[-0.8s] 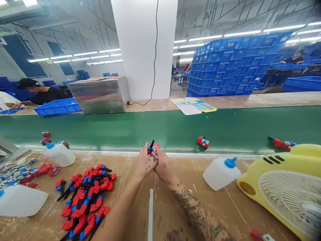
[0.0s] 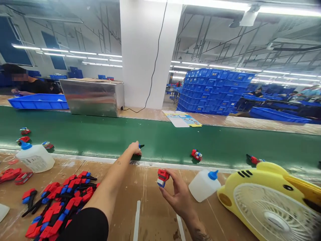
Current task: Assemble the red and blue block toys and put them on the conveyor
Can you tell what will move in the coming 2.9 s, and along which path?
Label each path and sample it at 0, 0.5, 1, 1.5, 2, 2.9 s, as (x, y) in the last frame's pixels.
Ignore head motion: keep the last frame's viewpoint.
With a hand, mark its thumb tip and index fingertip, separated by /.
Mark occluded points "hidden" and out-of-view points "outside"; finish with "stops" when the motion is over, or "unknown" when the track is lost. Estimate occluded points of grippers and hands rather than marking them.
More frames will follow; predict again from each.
red and blue block toy with black stick: (138, 151) (148, 157) stops
red, blue and white block toy body: (162, 177) (187, 224) (183, 225) (182, 225) (182, 232) (186, 231)
left hand: (142, 151)/(140, 148) (91, 217)/(92, 209) outside outside outside outside
right hand: (162, 187)/(164, 170) (193, 224)/(186, 214) (189, 231)/(182, 214) (188, 229)/(181, 212) (189, 240)/(182, 220) (192, 238)/(185, 219)

